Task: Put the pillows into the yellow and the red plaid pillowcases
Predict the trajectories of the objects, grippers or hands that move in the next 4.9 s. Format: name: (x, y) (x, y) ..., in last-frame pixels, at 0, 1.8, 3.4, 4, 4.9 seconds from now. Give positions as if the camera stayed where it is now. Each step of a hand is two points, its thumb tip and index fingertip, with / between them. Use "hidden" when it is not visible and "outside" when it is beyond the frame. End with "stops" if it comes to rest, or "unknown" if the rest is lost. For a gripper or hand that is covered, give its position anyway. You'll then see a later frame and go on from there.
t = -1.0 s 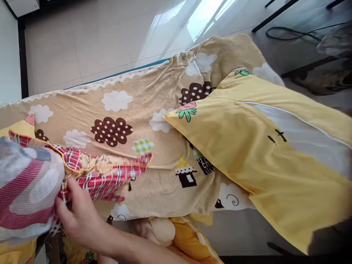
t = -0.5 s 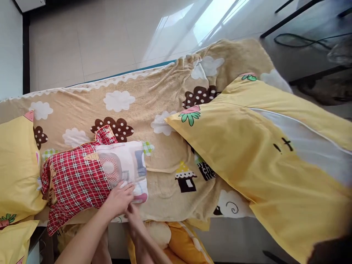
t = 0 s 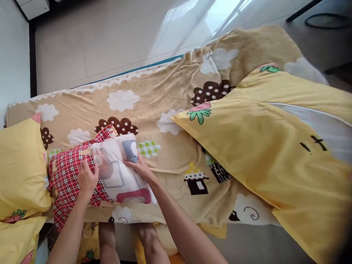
red plaid pillowcase: (74, 180) (24, 254) hidden (33, 221) (31, 219)
white pillow with pink and blue pattern: (121, 172) outside hidden outside outside
right hand: (124, 159)/(125, 154) outside unknown

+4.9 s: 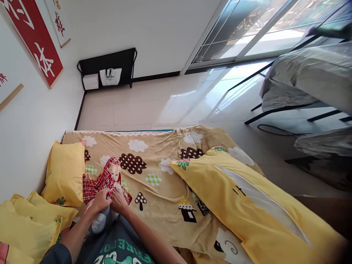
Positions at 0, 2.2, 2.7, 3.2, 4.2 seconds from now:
red plaid pillowcase: (106, 183) (109, 184) (105, 179) (113, 189) (106, 178)
white pillow with pink and blue pattern: (101, 218) (111, 210) (119, 195) (133, 204) (112, 208)
right hand: (109, 199)/(105, 194) (102, 214)/(96, 209) (104, 192)/(104, 192) (116, 210)/(111, 208) (127, 189)/(129, 191)

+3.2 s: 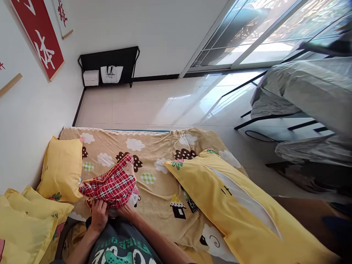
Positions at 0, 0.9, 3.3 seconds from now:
red plaid pillowcase: (111, 186) (106, 175) (137, 186)
white pillow with pink and blue pattern: (130, 200) (111, 204) (133, 201)
left hand: (103, 208)/(107, 206) (91, 193)/(93, 199) (116, 154)/(116, 146)
right hand: (114, 206)/(109, 204) (126, 187)/(127, 188) unknown

